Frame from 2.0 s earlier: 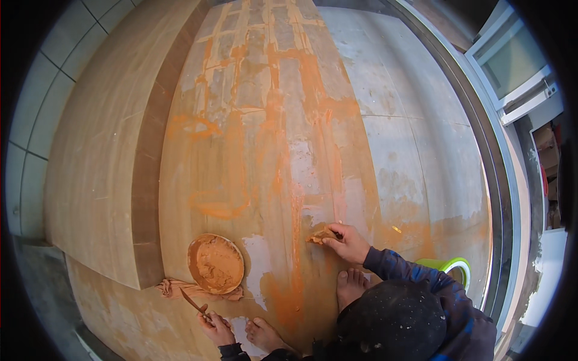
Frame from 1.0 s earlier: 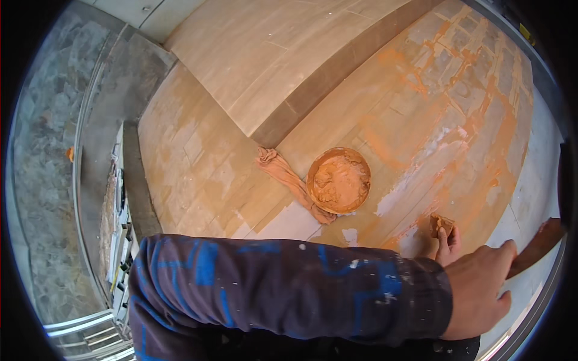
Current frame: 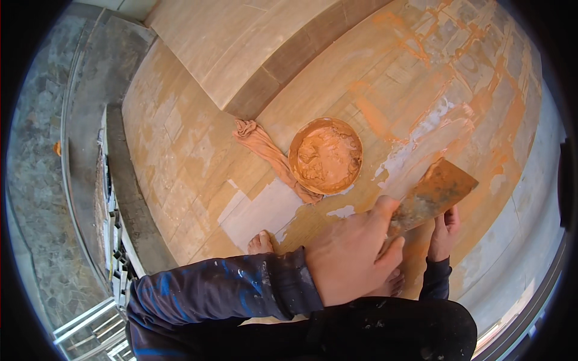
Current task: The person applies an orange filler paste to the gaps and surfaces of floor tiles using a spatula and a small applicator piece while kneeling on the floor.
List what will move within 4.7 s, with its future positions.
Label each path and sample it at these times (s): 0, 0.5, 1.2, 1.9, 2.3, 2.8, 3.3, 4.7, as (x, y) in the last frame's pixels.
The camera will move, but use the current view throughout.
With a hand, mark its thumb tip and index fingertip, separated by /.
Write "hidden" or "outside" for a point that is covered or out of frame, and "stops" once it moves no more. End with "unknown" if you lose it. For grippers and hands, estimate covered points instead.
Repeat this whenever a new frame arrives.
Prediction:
round bowl of orange filler paste: (326, 156) (326, 156) (326, 156) (330, 155) (331, 152) (331, 146) (236, 105) hidden
metal spatula with green handle: (424, 200) (327, 163) (328, 164) (330, 162) (332, 160) (335, 159) (275, 171) outside
small paste-covered applicator pad: (430, 200) (414, 188) (408, 193) (405, 189) (412, 191) (423, 197) hidden hidden
left hand: (405, 246)/(398, 207) (316, 188)/(309, 170) (308, 180)/(302, 181) (308, 168)/(307, 178) (307, 170)/(307, 174) (307, 169)/(312, 172) (231, 187)/(236, 200) (71, 331)/(77, 333)
right hand: (440, 208)/(441, 197) (415, 193)/(415, 183) (410, 197)/(408, 186) (409, 192)/(405, 183) (415, 195)/(411, 186) (424, 201)/(423, 193) (464, 327)/(464, 329) unknown

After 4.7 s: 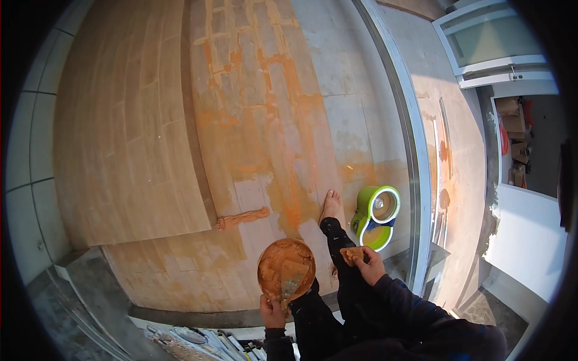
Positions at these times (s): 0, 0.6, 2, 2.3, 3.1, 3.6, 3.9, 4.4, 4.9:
round bowl of orange filler paste: (286, 270) (364, 216) (361, 219) (356, 218) (336, 219) (270, 280) (234, 310) (193, 317) (169, 303)
metal spatula with green handle: (289, 285) (354, 239) (351, 240) (346, 240) (337, 241) (286, 285) (251, 312) (206, 320) (186, 313)
small paste-covered applicator pad: (351, 255) (398, 233) (391, 230) (392, 229) (385, 199) (312, 243) (248, 286) (184, 282) (184, 299)
left hand: (273, 295)/(275, 296) (339, 244)/(338, 246) (337, 246)/(336, 249) (333, 246)/(333, 249) (324, 253)/(324, 254) (281, 302)/(284, 303) (254, 327)/(257, 328) (210, 333)/(212, 330) (180, 321)/(183, 322)
right hand: (353, 258)/(354, 252) (402, 234)/(399, 229) (395, 234)/(392, 228) (397, 234)/(393, 227) (390, 202)/(386, 198) (316, 242)/(312, 240) (248, 285)/(246, 282) (184, 282)/(184, 280) (186, 301)/(185, 296)

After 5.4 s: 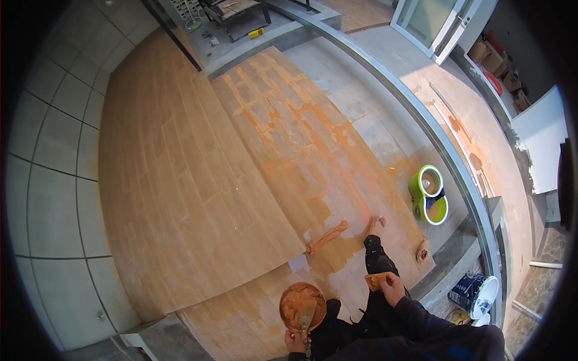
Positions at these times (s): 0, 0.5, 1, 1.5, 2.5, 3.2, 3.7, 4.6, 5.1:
round bowl of orange filler paste: (303, 307) (314, 182) (303, 78) (280, 29) (284, 56) (283, 62) stops
metal spatula with green handle: (306, 319) (317, 196) (305, 84) (281, 32) (283, 58) (284, 65) stops
small paste-covered applicator pad: (377, 281) (447, 175) (411, 84) (361, 36) (312, 36) (279, 44) (278, 44) (289, 48) (294, 48)
left hand: (295, 329)/(296, 329) (300, 227)/(304, 225) (294, 105)/(296, 108) (274, 48)/(275, 49) (275, 70)/(276, 71) (277, 76)/(278, 78) (275, 75)/(275, 77) (287, 51)/(287, 50) (269, 45)/(271, 43)
right hand: (379, 281)/(375, 277) (448, 175)/(445, 172) (413, 83)/(410, 82) (365, 35)/(362, 35) (315, 35)/(313, 35) (280, 44)/(279, 44) (279, 43)/(278, 43) (291, 48)/(289, 49) (296, 48)/(294, 48)

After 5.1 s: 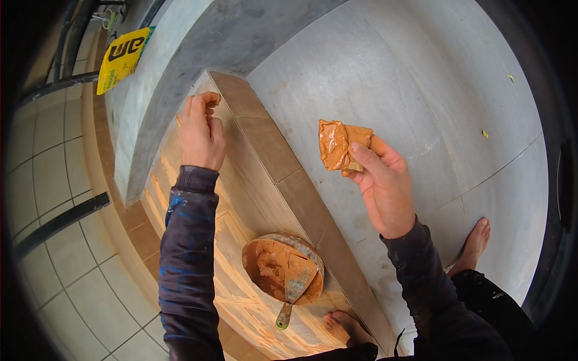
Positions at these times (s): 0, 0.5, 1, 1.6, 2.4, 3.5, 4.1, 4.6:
small paste-covered applicator pad: (344, 145) (366, 150) (373, 150) (329, 123) (272, 94) (234, 93) (223, 77) (236, 101)
left hand: (211, 119)/(215, 102) (198, 83)/(203, 72) (195, 82)/(203, 72) (210, 108)/(217, 92) (201, 100)/(211, 80) (207, 117)/(209, 97) (209, 111)/(209, 94) (209, 111)/(210, 95)
right hand: (358, 146)/(345, 135) (379, 149)/(367, 139) (387, 148)/(374, 138) unknown

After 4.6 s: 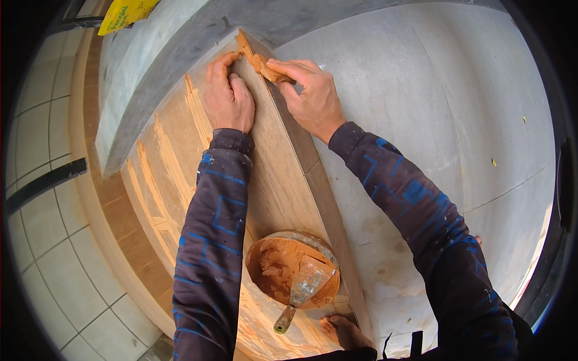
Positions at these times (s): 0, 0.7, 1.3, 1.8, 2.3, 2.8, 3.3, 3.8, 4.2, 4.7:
small paste-covered applicator pad: (270, 69) (275, 76) (277, 88) (313, 93) (289, 88) (303, 83) (289, 110) (289, 96) (310, 89) (290, 87)
left hand: (230, 75)/(236, 56) (226, 78)/(233, 59) (224, 79)/(233, 59) (220, 81)/(231, 60) (218, 80)/(228, 60) (218, 81)/(228, 60) (216, 81)/(226, 61) stops
right hand: (284, 82)/(273, 65) (294, 81)/(280, 70) (290, 104)/(280, 85) (316, 96)/(319, 101) (290, 97)/(294, 96) (305, 90)/(305, 83) (301, 122)/(298, 107) (302, 110)/(299, 97) (313, 98)/(314, 95) (294, 95)/(295, 96)

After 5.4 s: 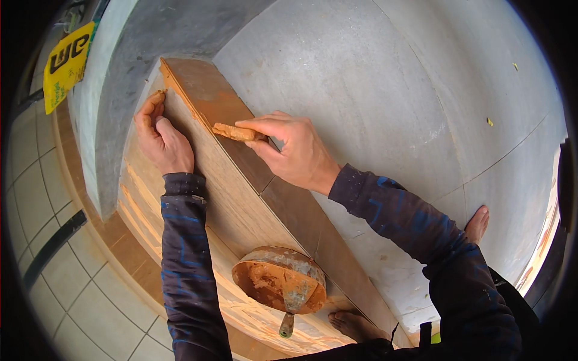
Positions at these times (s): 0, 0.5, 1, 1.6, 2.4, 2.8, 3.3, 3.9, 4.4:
small paste-covered applicator pad: (238, 133) (224, 143) (241, 91) (249, 87) (245, 150) (162, 59) (197, 142) (245, 149) (223, 114)
left hand: (156, 119)/(157, 96) (156, 119)/(157, 96) (158, 115)/(160, 92) (158, 115)/(160, 91) (159, 119)/(159, 94) (160, 122)/(159, 100) (156, 125)/(152, 107) (158, 122)/(155, 104) (155, 121)/(153, 102)
right hand: (254, 138)/(239, 120) (241, 140)/(230, 126) (245, 98)/(249, 99) (253, 95)/(257, 97) (267, 150)/(244, 137) (182, 57)/(167, 52) (212, 136)/(201, 136) (271, 153)/(252, 138) (248, 118)/(227, 108)

